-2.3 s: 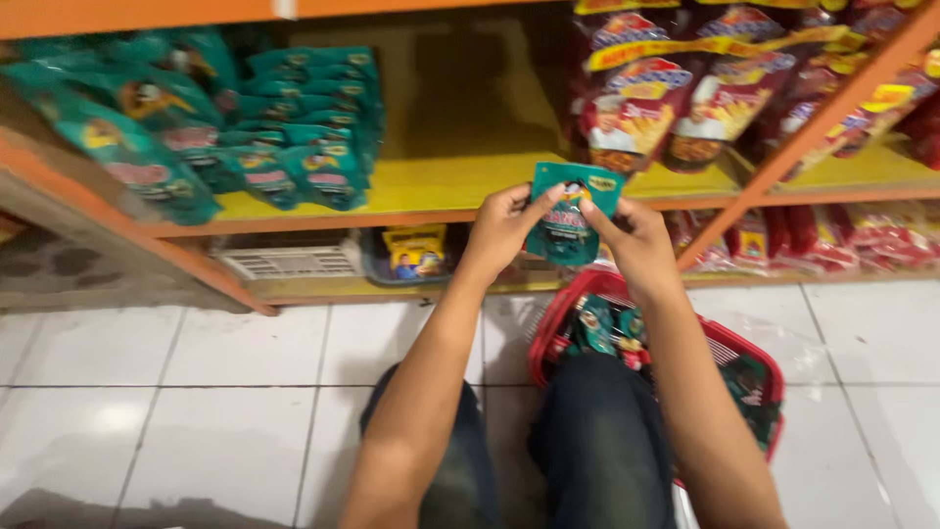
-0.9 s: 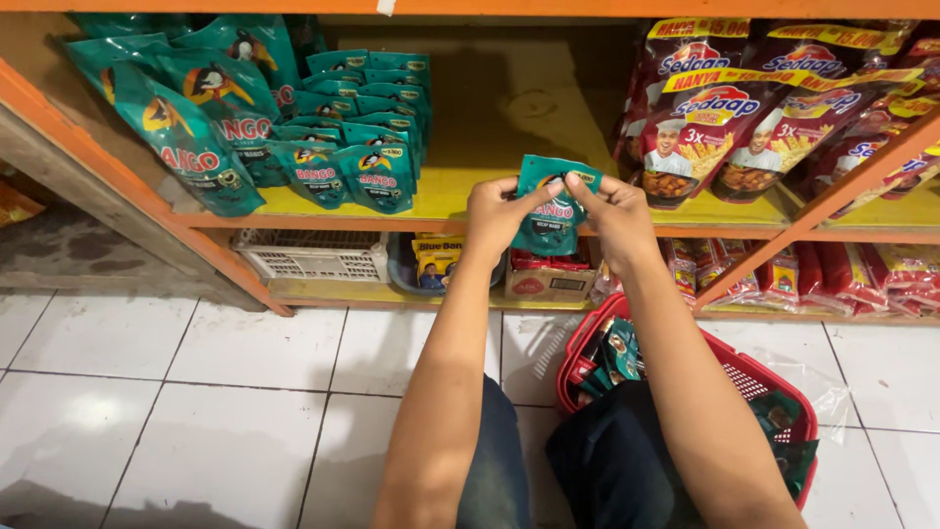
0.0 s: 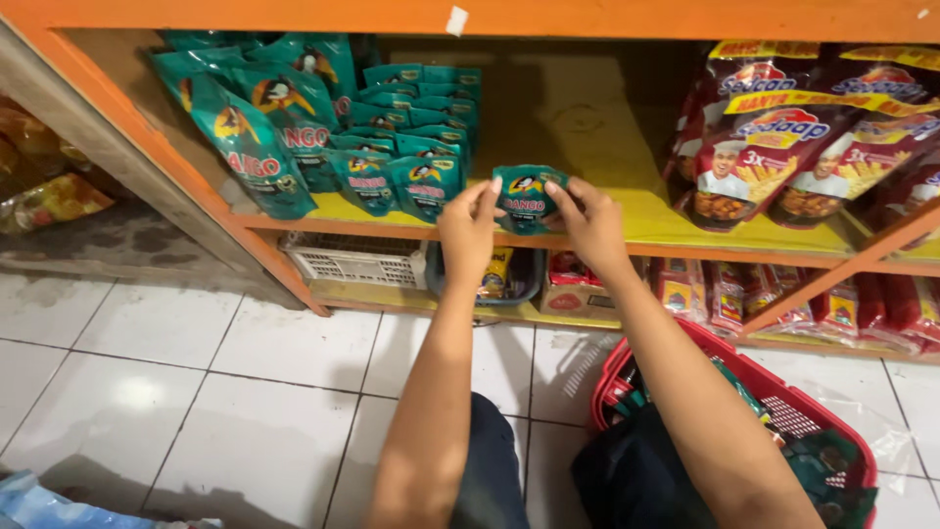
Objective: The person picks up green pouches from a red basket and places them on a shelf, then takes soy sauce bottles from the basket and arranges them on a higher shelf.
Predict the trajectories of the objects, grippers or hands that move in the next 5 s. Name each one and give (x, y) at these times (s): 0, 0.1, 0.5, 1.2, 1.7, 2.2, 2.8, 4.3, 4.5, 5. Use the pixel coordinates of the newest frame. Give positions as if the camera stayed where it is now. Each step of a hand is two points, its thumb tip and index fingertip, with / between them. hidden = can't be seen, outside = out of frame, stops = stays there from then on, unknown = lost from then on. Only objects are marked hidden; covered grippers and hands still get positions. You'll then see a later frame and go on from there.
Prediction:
small green Bango pouch: (527, 198) (517, 192) (523, 180) (519, 169) (513, 157) stops
small green Bango pouch: hidden hidden hidden hidden hidden hidden (856, 358) (634, 254) (639, 266) (648, 282)
left hand: (498, 186)/(496, 187) (492, 193)/(481, 177) (503, 211)/(487, 183) (505, 214)/(488, 181) (693, 253)/(698, 239) (785, 356)/(786, 339) (799, 358)/(783, 342) (614, 216)/(623, 197) (625, 232)/(628, 206) (626, 244)/(641, 227)
right hand: (548, 189)/(549, 198) (534, 187)/(548, 195) (517, 203)/(548, 187) (522, 204)/(542, 169) (737, 278)/(735, 268) (745, 394)/(766, 384) (860, 376)/(844, 369) (650, 250)/(637, 247) (651, 254)/(642, 237) (669, 247)/(661, 230)

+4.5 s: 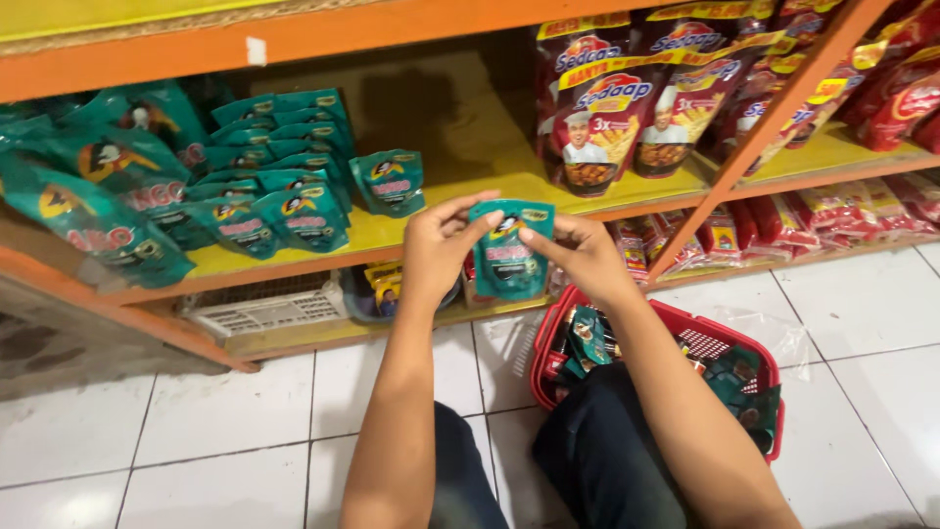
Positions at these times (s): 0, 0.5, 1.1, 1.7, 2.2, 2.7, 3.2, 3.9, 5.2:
small green Bango pouch: (510, 250) (523, 261) (497, 238) (483, 229) (396, 191) (387, 189) (376, 174) stops
left hand: (495, 220)/(492, 195) (500, 231)/(509, 212) (478, 210)/(482, 193) (469, 222)/(462, 216) (373, 212)/(363, 204) (376, 222)/(365, 209) (420, 205)/(372, 187) (634, 301)/(629, 274) (614, 323)/(610, 305)
right hand: (523, 234)/(513, 220) (538, 223)/(531, 210) (519, 225)/(520, 233) (509, 227)/(498, 227) (418, 182)/(427, 199) (403, 214)/(416, 202) (454, 193)/(458, 177) (676, 332)/(683, 323) (637, 300)/(639, 286)

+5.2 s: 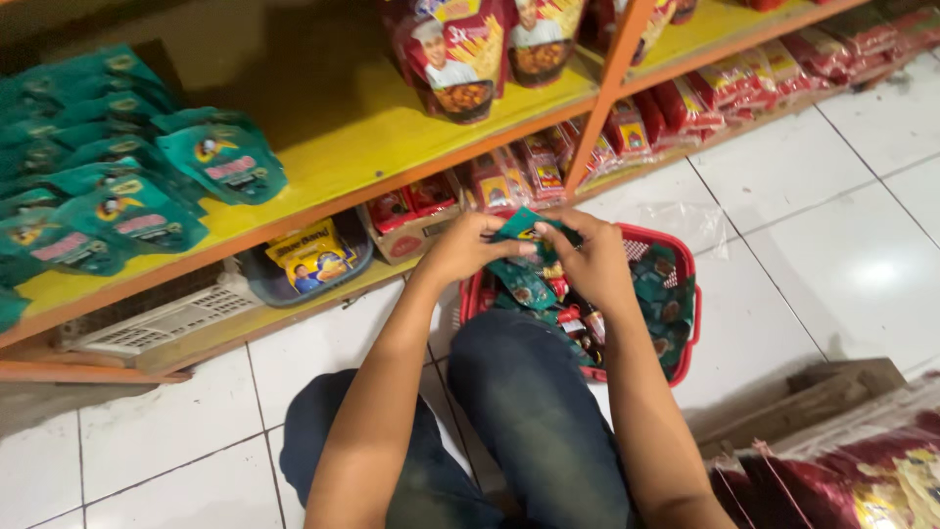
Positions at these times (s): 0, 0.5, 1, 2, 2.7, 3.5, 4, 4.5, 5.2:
small green Bango pouch: (526, 240) (386, 168) (343, 183) (273, 191) (234, 176) (234, 153) (208, 147) stops
small green Bango pouch: hidden hidden hidden hidden hidden hidden hidden (512, 272) (519, 221)
left hand: (527, 258)/(523, 239) (380, 154)/(389, 148) (317, 164)/(338, 163) (224, 174)/(245, 168) (227, 211)/(222, 204) (259, 207)/(214, 180) (444, 205)/(415, 166) (511, 236)/(505, 212) (520, 230)/(511, 204)
right hand: (541, 230)/(542, 215) (391, 113)/(403, 76) (369, 168)/(367, 170) (298, 196)/(303, 195) (261, 208)/(277, 189) (268, 186)/(271, 154) (433, 160)/(432, 142) (508, 294)/(519, 266) (522, 193)/(536, 175)

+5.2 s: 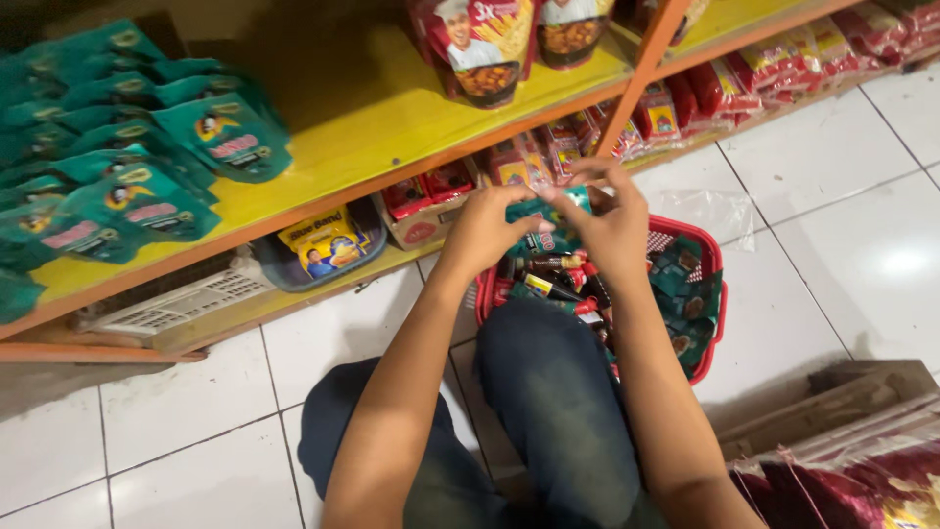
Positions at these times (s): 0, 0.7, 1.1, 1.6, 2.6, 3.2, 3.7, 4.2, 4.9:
small green Bango pouch: (549, 220) (334, 174) (320, 196) (298, 189) (239, 152) (219, 159) stops
strip of dark green sachets: (681, 291) (681, 291) (681, 291) (681, 291) (681, 291) (681, 291) (681, 291) (661, 277) (636, 302)
left hand: (548, 228)/(538, 200) (311, 151)/(318, 139) (285, 160)/(299, 164) (256, 160)/(267, 151) (229, 187)/(220, 179) (579, 248)/(572, 216) (631, 313)/(646, 288) (623, 313)/(629, 288) (564, 297)/(568, 276)
right hand: (553, 190)/(568, 171) (332, 136)/(352, 146) (314, 173)/(325, 172) (293, 189)/(306, 194) (277, 190)/(277, 142) (607, 237)/(606, 221) (678, 317)/(717, 301) (655, 270)/(698, 262) (652, 301)/(668, 277)

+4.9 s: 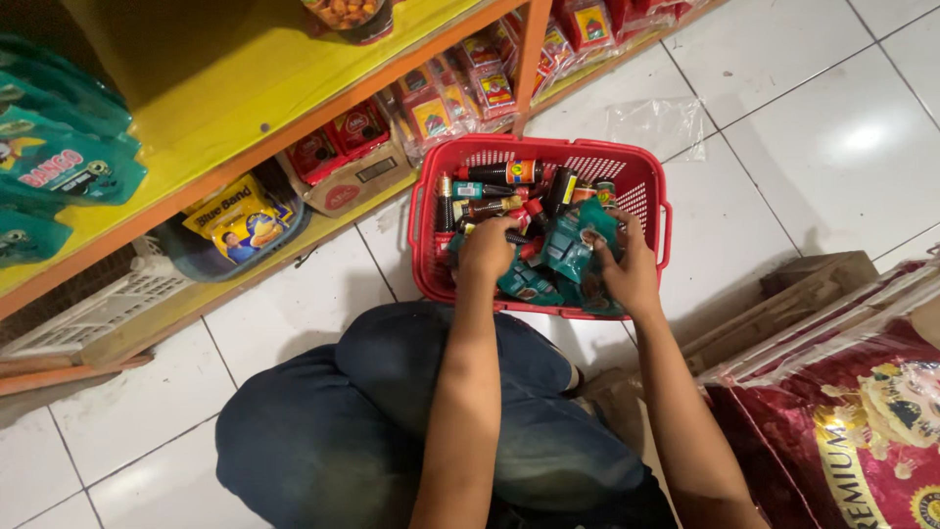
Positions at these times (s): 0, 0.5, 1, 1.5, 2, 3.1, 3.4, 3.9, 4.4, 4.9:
strip of dark green sachets: (579, 247) (500, 214) (482, 211) stops
small green Bango pouch: hidden hidden (497, 270) (495, 230) (507, 212) (431, 204) (325, 193) (70, 184) (100, 183) (80, 172)
left hand: (512, 247)/(515, 223) (441, 213)/(443, 181) (457, 204)/(458, 189) (477, 206)/(470, 193) (498, 202)/(488, 194) (426, 200)/(422, 184) (259, 189)/(294, 172) (70, 230)/(82, 218) (75, 215)/(112, 216) (70, 204)/(82, 207)
right hand: (598, 241)/(613, 212) (523, 202)/(540, 179) (493, 292)/(487, 253) (502, 230)/(506, 222) (515, 202)/(519, 181) (459, 191)/(452, 186) (359, 192)/(379, 202) (94, 168)/(127, 183) (109, 225)/(125, 196) (108, 204)/(131, 178)

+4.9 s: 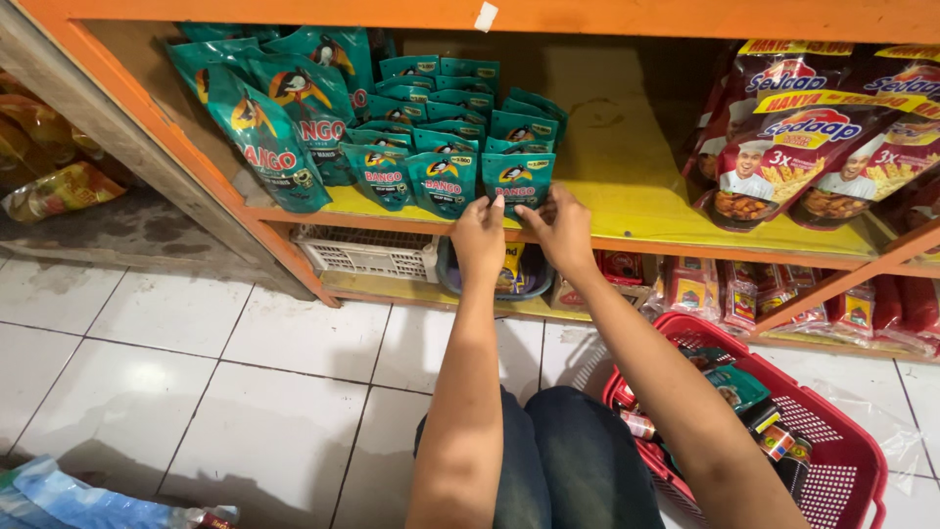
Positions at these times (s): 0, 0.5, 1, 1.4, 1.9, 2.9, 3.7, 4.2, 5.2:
small green Bango pouch: hidden hidden hidden hidden hidden (749, 414) (819, 401) (789, 417) (768, 400)
left hand: (500, 198)/(488, 200) (505, 187)/(488, 170) (528, 200)/(519, 137) (528, 199)/(513, 134) (650, 267)/(656, 201) (745, 427)/(750, 401) (789, 444)/(816, 414) (808, 406)/(798, 396) (793, 368)/(779, 368)
right hand: (517, 211)/(539, 206) (543, 204)/(545, 183) (545, 162)/(563, 122) (541, 170)/(563, 120) (671, 306)/(717, 267) (771, 419)/(760, 414) (797, 414)/(790, 394) (828, 421)/(798, 416) (798, 400)/(817, 437)

